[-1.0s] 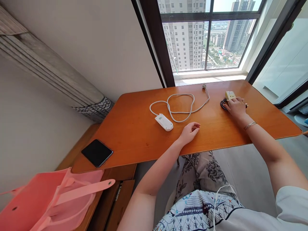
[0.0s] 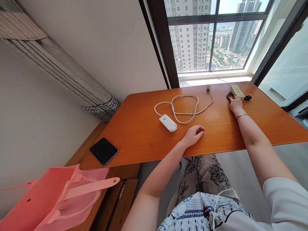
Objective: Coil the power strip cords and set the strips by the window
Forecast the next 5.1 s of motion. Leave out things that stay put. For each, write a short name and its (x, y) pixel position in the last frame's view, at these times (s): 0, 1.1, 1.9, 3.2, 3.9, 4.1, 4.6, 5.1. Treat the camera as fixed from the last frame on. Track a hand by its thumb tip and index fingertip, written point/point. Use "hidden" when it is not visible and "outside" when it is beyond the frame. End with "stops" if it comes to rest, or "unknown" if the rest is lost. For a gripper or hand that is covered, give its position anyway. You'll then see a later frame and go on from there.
white power strip with grey cord: (168, 123) (168, 123) (167, 124) (164, 128) (164, 127) (164, 127) (164, 128) (157, 131)
left hand: (203, 132)/(205, 131) (198, 128)/(201, 126) (192, 123)/(192, 127) (211, 130)/(216, 123) (210, 140)/(210, 129) (207, 135)/(206, 129) (182, 106)/(189, 115) (164, 114)/(172, 126)
right hand: (231, 101)/(230, 99) (199, 118)/(196, 111) (211, 122)/(208, 121) (201, 131)/(204, 129) (207, 135)/(205, 127) (208, 138)/(207, 134) (203, 132)/(197, 146) (226, 114)/(229, 114)

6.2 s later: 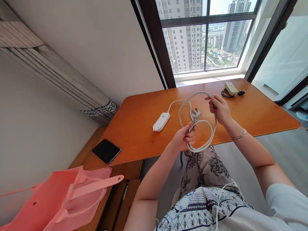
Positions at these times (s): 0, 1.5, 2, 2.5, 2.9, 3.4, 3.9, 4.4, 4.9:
right hand: (210, 96)/(207, 101) (185, 139)/(181, 129) (202, 126)/(202, 110) (197, 125)/(198, 129) (203, 116)/(206, 118) (204, 109)/(205, 111) (213, 105)/(207, 107) (205, 115)/(204, 117) (205, 115)/(205, 108)

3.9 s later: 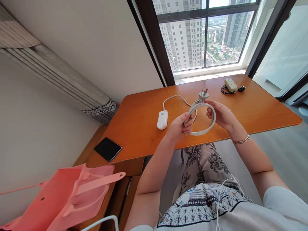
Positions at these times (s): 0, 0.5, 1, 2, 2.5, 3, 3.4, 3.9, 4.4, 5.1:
white power strip with grey cord: (163, 119) (162, 120) (158, 119) (158, 118) (158, 118) (158, 118) (158, 118) (158, 118) (157, 116) (159, 113)
left hand: (191, 110)/(192, 119) (179, 105)/(184, 116) (188, 114)/(191, 122) (188, 118)/(191, 122) (194, 122)/(194, 118) (197, 124)/(197, 114) (199, 127)/(198, 114) (196, 124)/(201, 110) (204, 122)/(201, 118) (179, 100)/(187, 111)
right hand: (211, 102)/(206, 105) (204, 113)/(203, 115) (203, 112)/(203, 106) (203, 118)/(203, 118) (199, 122)/(198, 120) unknown

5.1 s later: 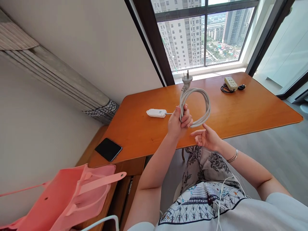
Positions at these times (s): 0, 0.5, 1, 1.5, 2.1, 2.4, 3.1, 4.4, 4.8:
white power strip with grey cord: (157, 113) (179, 113) (177, 113) (174, 115) (172, 118) (176, 127) (190, 128) (200, 115) (203, 112)
left hand: (178, 99)/(186, 110) (173, 110)/(180, 118) (187, 114)/(190, 122) (191, 111)/(190, 107) (194, 114)/(193, 110) (198, 116)/(195, 115) (176, 92)/(174, 100) (191, 111)/(197, 112) (190, 111)/(195, 113)
right hand: (201, 120)/(195, 130) (203, 108)/(200, 108) (198, 113)/(200, 110) (202, 110)/(202, 116) (203, 111)/(202, 115) (205, 107)/(203, 112) (196, 128)/(191, 117) (201, 110)/(200, 109) (204, 109)/(206, 110)

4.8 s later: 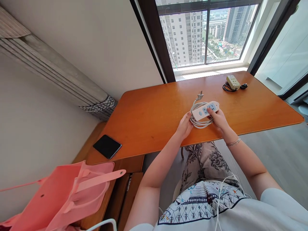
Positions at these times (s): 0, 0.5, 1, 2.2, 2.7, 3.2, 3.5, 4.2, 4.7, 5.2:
white power strip with grey cord: (205, 111) (207, 112) (208, 113) (259, 101) (258, 102) stops
left hand: (192, 110)/(196, 111) (197, 112)/(194, 114) (186, 109)/(191, 119) (193, 118)/(193, 118) (193, 119)/(193, 119) (193, 120)/(193, 119) (193, 120)/(193, 119) (197, 117)/(197, 117) (181, 110)/(183, 107) (181, 109)/(182, 108)
right hand: (207, 108)/(208, 108) (208, 111)/(210, 112) (210, 112)/(210, 112) (259, 102)/(271, 101) (260, 105)/(275, 100) (259, 105)/(268, 97) (210, 110)/(208, 108) (198, 109)/(196, 109) (198, 112)/(195, 112) (198, 112)/(196, 113)

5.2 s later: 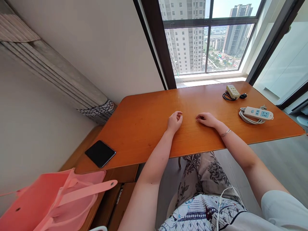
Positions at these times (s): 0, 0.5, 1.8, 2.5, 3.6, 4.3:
white power strip with grey cord: (258, 113) (258, 113) (258, 113) (237, 109) (283, 94) (252, 109)
left hand: (181, 117)/(182, 115) (181, 116)/(182, 115) (181, 116)/(182, 116) (190, 117)/(190, 116) unknown
right hand: (198, 120)/(196, 120) (198, 120)/(196, 121) (232, 109)/(228, 103) (231, 112)/(236, 111) (279, 90)/(277, 89) (249, 115)/(250, 107)

